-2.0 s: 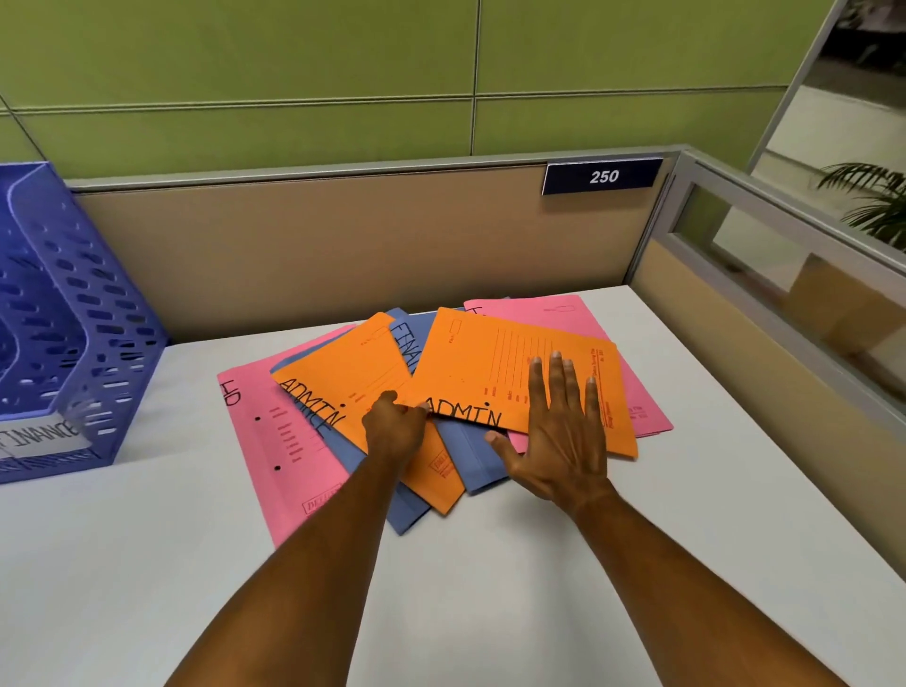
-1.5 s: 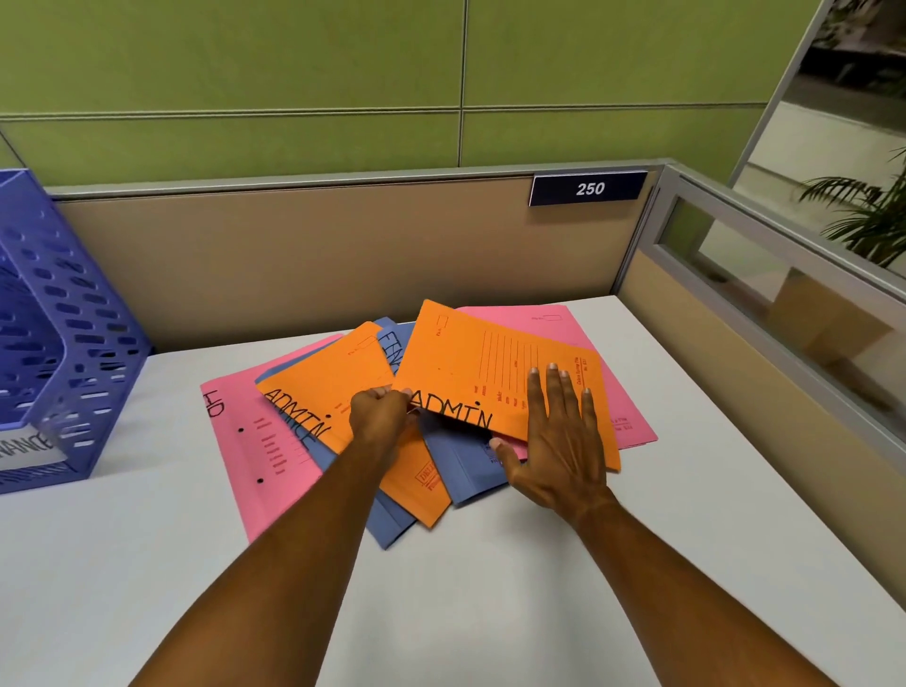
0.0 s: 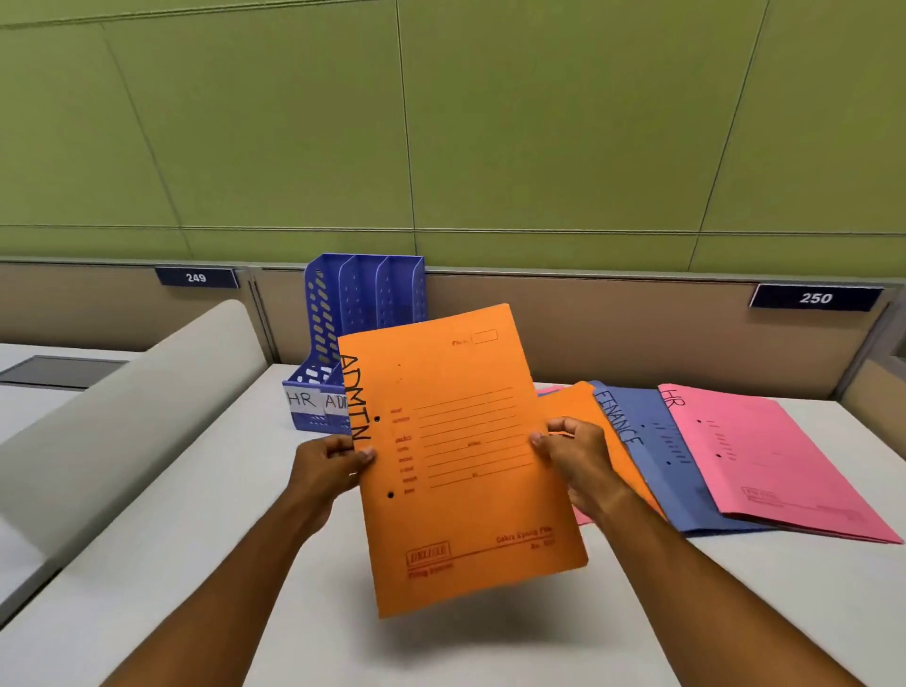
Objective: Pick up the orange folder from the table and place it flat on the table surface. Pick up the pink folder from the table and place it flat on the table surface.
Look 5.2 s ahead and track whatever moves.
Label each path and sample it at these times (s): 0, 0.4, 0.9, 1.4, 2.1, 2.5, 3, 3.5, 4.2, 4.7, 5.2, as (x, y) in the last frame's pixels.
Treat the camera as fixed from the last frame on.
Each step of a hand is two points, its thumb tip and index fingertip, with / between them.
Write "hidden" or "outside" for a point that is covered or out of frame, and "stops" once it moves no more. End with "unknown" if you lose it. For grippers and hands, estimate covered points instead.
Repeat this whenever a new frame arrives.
orange ADMIN folder: (456, 456) (311, 541) (317, 580) (383, 631) (403, 659) stops
pink HR folder: (764, 456) (764, 456) (764, 456) (764, 456) (764, 456) (764, 456) (764, 456) (764, 456) (744, 466) (741, 450) (700, 405)
left hand: (363, 452)/(363, 445) (233, 520)/(232, 519) (244, 546)/(237, 554) (298, 589)/(295, 590) (321, 567)/(306, 593) (412, 552)/(385, 508) (590, 552)/(554, 475) (724, 540)/(683, 466) (720, 467)/(697, 446) (714, 452)/(708, 451) (661, 428)/(663, 427)
right hand: (526, 433)/(525, 432) (405, 507)/(404, 507) (414, 540)/(409, 542) (479, 608)/(474, 605) (487, 575)/(497, 622) (510, 549)/(544, 550) (640, 547)/(699, 507) (743, 533)/(798, 494) (743, 519)/(781, 493) (768, 513)/(790, 493) (813, 477)/(828, 456)

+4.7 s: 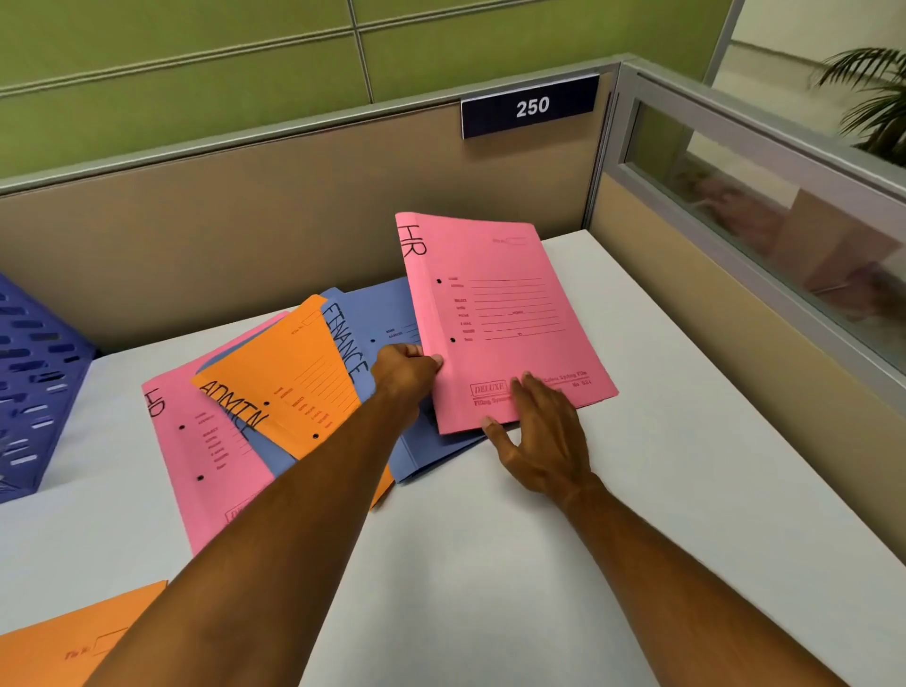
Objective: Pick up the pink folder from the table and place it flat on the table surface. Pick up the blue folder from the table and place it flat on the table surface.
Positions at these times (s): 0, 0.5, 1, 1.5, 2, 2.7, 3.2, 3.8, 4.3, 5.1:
pink HR folder: (498, 320) (427, 294) (282, 345) (116, 454) outside outside outside outside stops
left hand: (436, 357)/(428, 360) (339, 367)/(336, 369) (86, 462)/(93, 459) outside outside outside outside outside outside (357, 478)/(300, 408)
right hand: (488, 419)/(518, 377) (516, 370)/(534, 334) (380, 409)/(372, 417) (117, 545)/(122, 540) outside outside outside outside (30, 677)/(105, 546) (370, 470)/(424, 392)

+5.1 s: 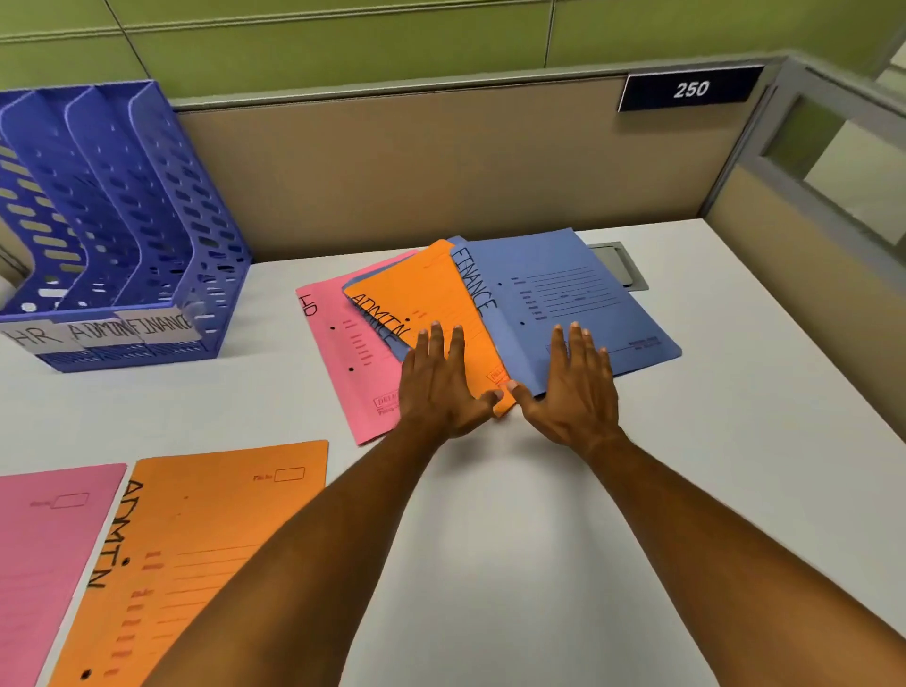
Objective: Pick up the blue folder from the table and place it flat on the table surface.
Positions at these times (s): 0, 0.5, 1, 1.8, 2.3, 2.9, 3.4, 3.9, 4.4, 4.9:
blue FINANCE folder: (559, 305) (559, 305) (559, 310) (561, 280) (496, 335) (479, 529) (485, 595) (466, 571) stops
left hand: (502, 385)/(457, 321) (533, 360)/(501, 328) (505, 316)/(500, 331) (495, 330)/(492, 324) (383, 374)/(386, 364) (337, 544)/(319, 549) (337, 614)/(323, 598) (338, 576)/(318, 569) (396, 521)/(353, 439) (454, 448)/(410, 374)
right hand: (514, 381)/(563, 327) (550, 366)/(592, 327) (561, 364)/(599, 331) (637, 339)/(653, 317) (612, 357)/(601, 355) (574, 533)/(569, 527) (575, 601)/(590, 596) (563, 553)/(576, 581) (494, 497)/(552, 437) (489, 450)/(540, 382)

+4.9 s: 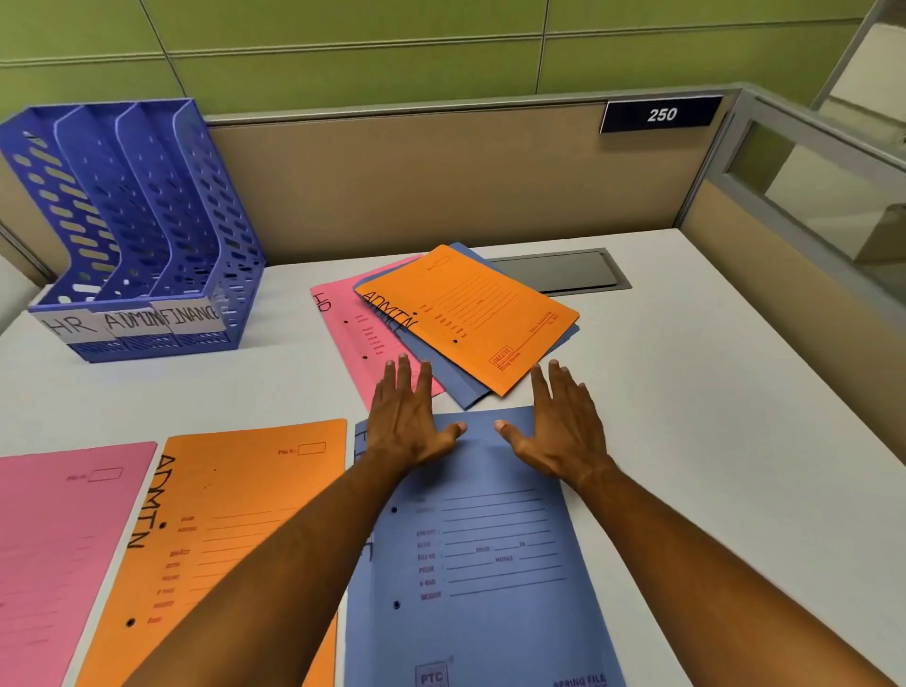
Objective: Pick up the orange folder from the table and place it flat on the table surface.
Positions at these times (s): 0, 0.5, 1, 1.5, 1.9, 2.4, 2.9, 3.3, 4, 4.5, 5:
orange ADMIN folder: (464, 316) (464, 316) (471, 311) (484, 278) (445, 252) (305, 291) (222, 413) (228, 508) (239, 573) (231, 556) (231, 556)
left hand: (464, 420)/(423, 355) (456, 355)/(431, 329) (433, 319)/(425, 319) (436, 300)/(439, 297) (367, 272)/(369, 273) (161, 319)/(165, 313) (85, 433)/(89, 425) (99, 524)/(91, 527) (114, 573)/(101, 581) (125, 529)/(101, 549) (221, 496)/(176, 435)
right hand: (496, 419)/(539, 361) (483, 406)/(514, 357) (487, 407)/(512, 364) (494, 399)/(520, 356) (471, 364)/(506, 323) (407, 343)/(423, 327) (317, 420)/(321, 417) (313, 500)/(325, 495) (330, 553)/(340, 543) (316, 505)/(336, 523) (300, 481)/(352, 422)

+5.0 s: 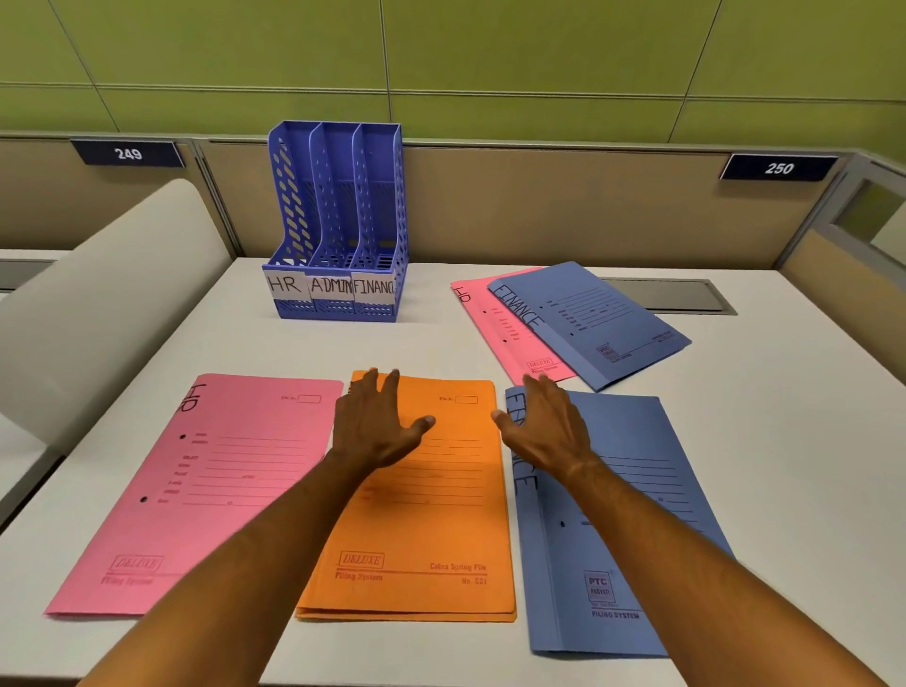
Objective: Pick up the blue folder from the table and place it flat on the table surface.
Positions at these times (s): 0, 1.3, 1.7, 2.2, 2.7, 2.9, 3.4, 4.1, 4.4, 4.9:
blue FINANCE folder: (587, 322) (587, 322) (586, 325) (590, 310) (611, 260) (616, 251) (578, 273) (581, 397) (599, 466) (608, 507)
left hand: (430, 415)/(391, 367) (593, 370)/(556, 338) (563, 335)/(539, 333) (568, 322)/(563, 324) (584, 284)/(575, 287) (579, 274)/(572, 277) (507, 293)/(509, 290) (509, 408)/(503, 410) (521, 462)/(516, 466) (531, 508)/(519, 509)
right hand: (493, 413)/(528, 377) (612, 375)/(640, 342) (611, 375)/(628, 351) (621, 373)/(633, 352) (650, 348)/(670, 323) (663, 333)/(681, 311) (685, 326)/(688, 315) (707, 414)/(713, 414) (720, 470)/(727, 474) (729, 510)/(735, 507)

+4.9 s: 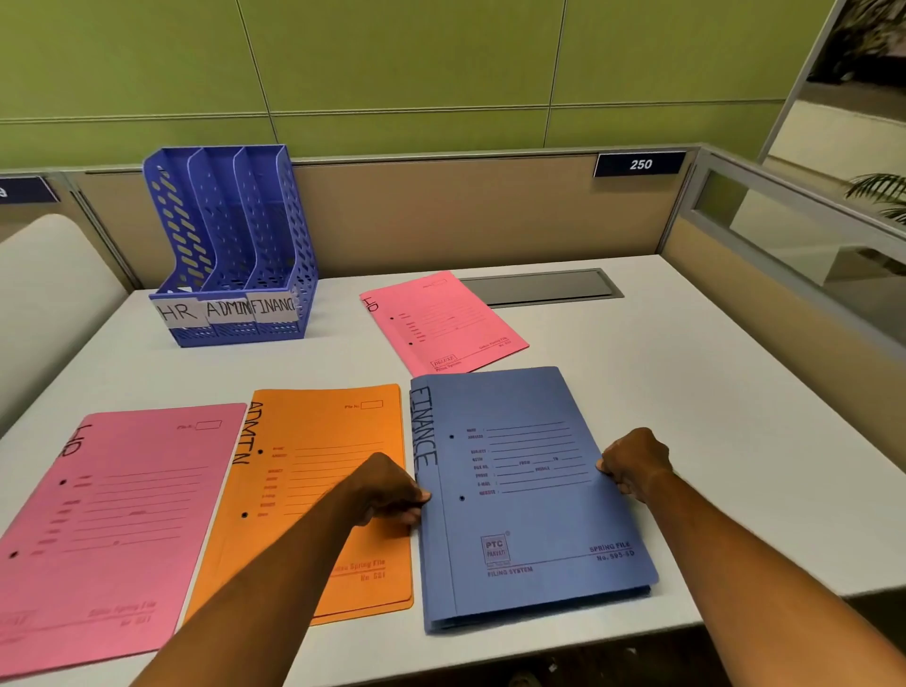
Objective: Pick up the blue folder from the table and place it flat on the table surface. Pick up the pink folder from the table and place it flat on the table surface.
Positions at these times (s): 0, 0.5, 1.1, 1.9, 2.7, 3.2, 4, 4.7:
blue FINANCE folder: (521, 489) (501, 460) stops
pink HR folder: (442, 326) (442, 326) (442, 326) (442, 326) (445, 314) (431, 268) (323, 265) (156, 404)
left hand: (426, 497)/(417, 501) (414, 440)/(385, 433) (403, 417)/(358, 365) (412, 357)/(379, 342) (400, 330)/(398, 334) (381, 300)/(380, 299) (228, 294)/(226, 292) (53, 431)/(46, 428)
right hand: (605, 470)/(612, 468) (564, 422)/(579, 442) (464, 413)/(506, 361) (453, 362)/(483, 328) (447, 351)/(473, 330) (451, 329)/(471, 308) (398, 307)/(399, 301) (250, 395)/(252, 395)

